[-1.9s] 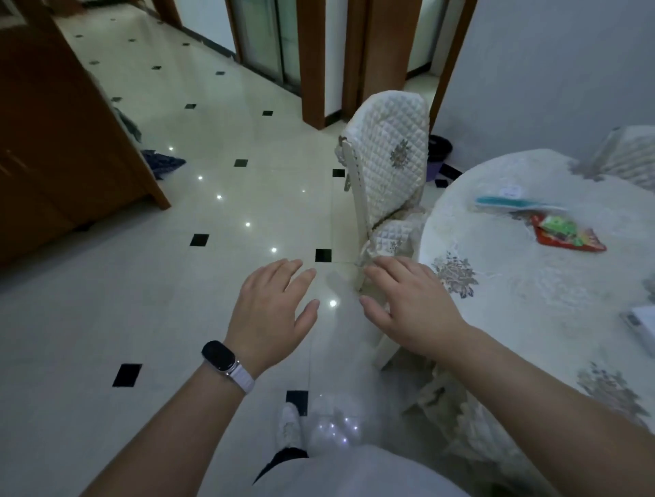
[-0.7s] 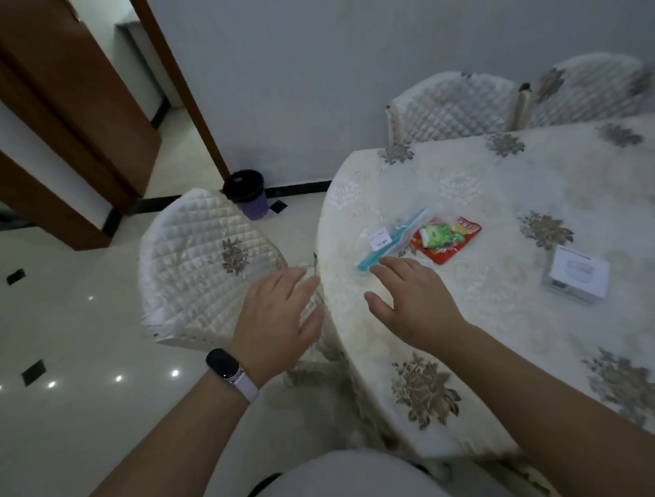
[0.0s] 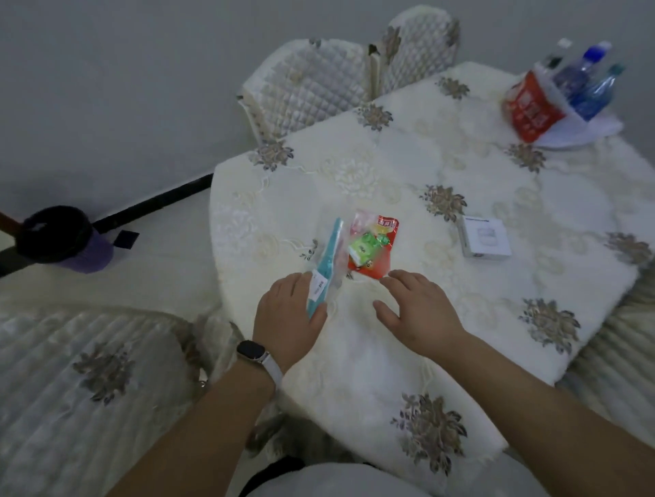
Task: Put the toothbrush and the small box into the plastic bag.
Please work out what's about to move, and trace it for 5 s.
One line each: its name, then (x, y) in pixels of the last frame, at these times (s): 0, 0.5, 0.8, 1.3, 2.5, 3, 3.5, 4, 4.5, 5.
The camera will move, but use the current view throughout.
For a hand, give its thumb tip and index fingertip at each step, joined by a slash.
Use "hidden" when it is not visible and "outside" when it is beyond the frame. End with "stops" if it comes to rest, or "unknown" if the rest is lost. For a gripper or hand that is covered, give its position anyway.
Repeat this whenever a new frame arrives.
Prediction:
teal toothbrush in clear wrapper: (326, 264) (329, 253) (327, 250) (327, 242) outside outside outside outside outside outside
small green box: (366, 247) (367, 247) (362, 253) (369, 260) outside outside outside outside outside outside
left hand: (322, 304)/(308, 280) (330, 290)/(315, 271) (326, 280)/(311, 271) (313, 277)/(307, 279) outside outside outside outside outside outside
right hand: (378, 303)/(385, 286) (367, 257)/(380, 248) (359, 252)/(375, 240) (371, 263)/(374, 254) outside unknown

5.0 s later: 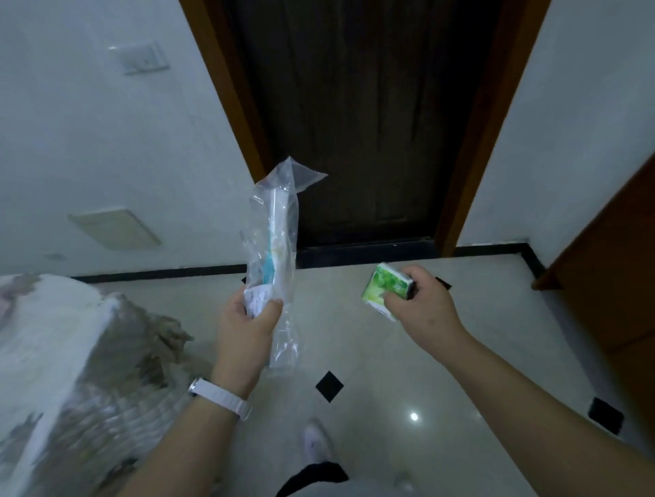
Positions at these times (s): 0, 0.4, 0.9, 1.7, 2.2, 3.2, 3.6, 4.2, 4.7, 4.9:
teal toothbrush in clear wrapper: (272, 261) (213, 217) (128, 185) (29, 177) outside outside outside stops
small green box: (388, 289) (304, 213) (201, 175) (104, 158) (41, 190) outside outside outside outside outside
left hand: (278, 300)/(278, 290) (221, 236)/(217, 231) (136, 198)/(132, 193) (47, 177)/(39, 176) outside outside outside outside outside outside
right hand: (386, 293)/(389, 284) (295, 214)/(295, 207) (191, 172)/(189, 166) (99, 151)/(98, 146) (33, 183)/(29, 181) outside outside outside outside outside

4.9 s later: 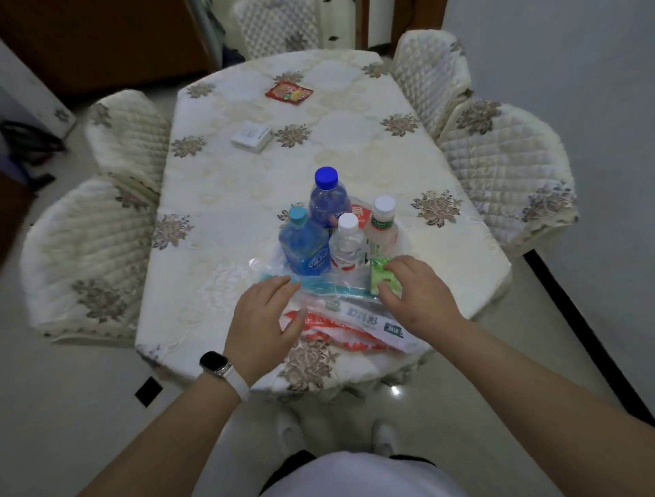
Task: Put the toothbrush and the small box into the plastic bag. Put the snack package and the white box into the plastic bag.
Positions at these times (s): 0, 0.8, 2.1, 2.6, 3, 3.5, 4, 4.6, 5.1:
left hand: (303, 310)/(295, 288) (29, 444)/(22, 415) outside outside outside outside (13, 64)/(24, 56) (77, 30)/(89, 24) (144, 35)/(159, 33)
right hand: (382, 286)/(388, 272) (88, 410)/(104, 372) outside outside outside outside (30, 69)/(50, 66) (73, 40)/(92, 41) (142, 53)/(158, 60)

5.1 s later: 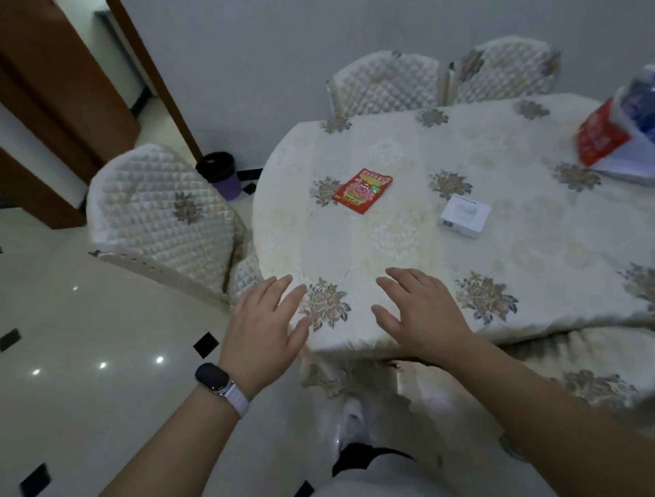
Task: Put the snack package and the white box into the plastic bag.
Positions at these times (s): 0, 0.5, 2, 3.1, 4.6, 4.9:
red snack package: (362, 191) (362, 191) (367, 190) (358, 185) outside outside
white earbuds box: (465, 215) (465, 215) (453, 207) (431, 200) outside hidden
left hand: (303, 317)/(297, 290) (328, 222)/(329, 206) (377, 200)/(359, 181) (362, 184)/(362, 177) outside outside
right hand: (379, 309)/(383, 288) (394, 229)/(404, 222) (441, 209)/(489, 202) (427, 203)/(446, 203) unknown

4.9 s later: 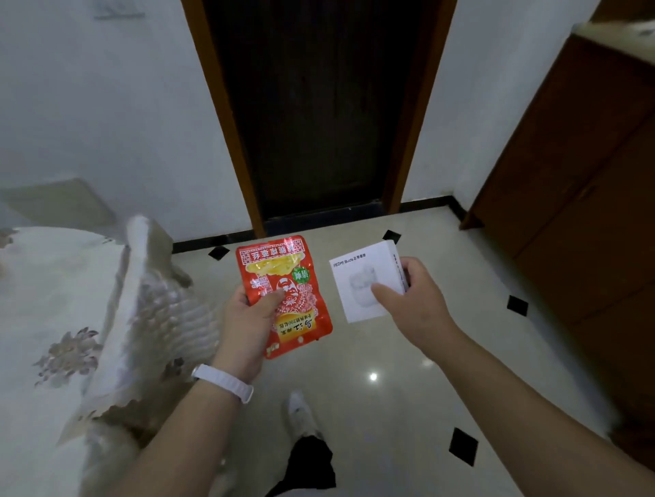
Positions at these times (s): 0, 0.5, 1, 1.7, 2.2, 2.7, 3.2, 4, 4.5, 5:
red snack package: (286, 293) (225, 169) (184, 139) (99, 116) outside outside outside outside outside outside
white earbuds box: (367, 280) (272, 147) (224, 113) (133, 88) (4, 86) outside outside outside outside outside
left hand: (284, 288)/(277, 279) (228, 172)/(226, 169) (185, 144)/(180, 142) (97, 121)/(89, 124) outside outside outside outside outside outside
right hand: (376, 283)/(386, 266) (288, 158)/(296, 144) (235, 125)/(238, 114) (143, 100)/(141, 93) (18, 96)/(14, 87) outside outside outside outside outside

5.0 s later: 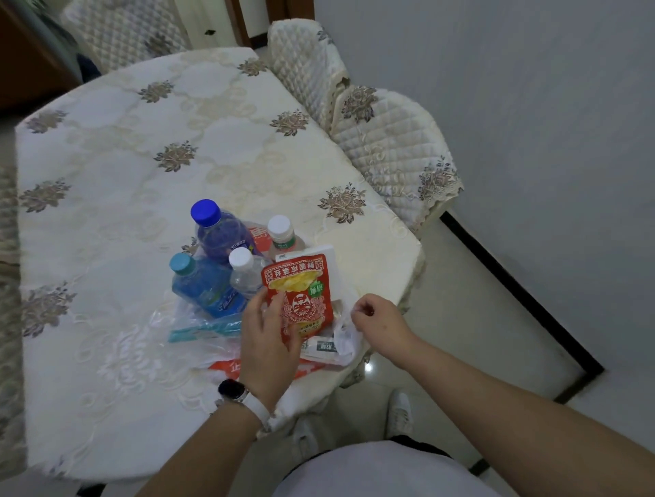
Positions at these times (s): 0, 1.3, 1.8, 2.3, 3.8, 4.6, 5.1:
teal toothbrush in clear wrapper: (210, 331) (210, 331) (210, 331) (210, 331) (210, 331) (179, 343) (189, 331)
red snack package: (300, 295) (330, 291) (329, 292) (317, 298) (289, 296) stops
white and red plastic bag: (302, 343) (307, 347) (309, 346) (290, 350) (214, 360) (251, 353) (245, 348)
left hand: (292, 324)/(278, 292) (321, 316)/(331, 262) (322, 314)/(333, 266) (309, 312)/(315, 286) (144, 294)/(149, 300) (160, 328)/(176, 329) (151, 335)/(144, 343)
right hand: (357, 313)/(354, 317) (374, 287)/(373, 295) (367, 265)/(361, 275) (326, 274)/(325, 281) (246, 328)/(254, 336) (217, 339)/(223, 322) (214, 337)/(224, 328)

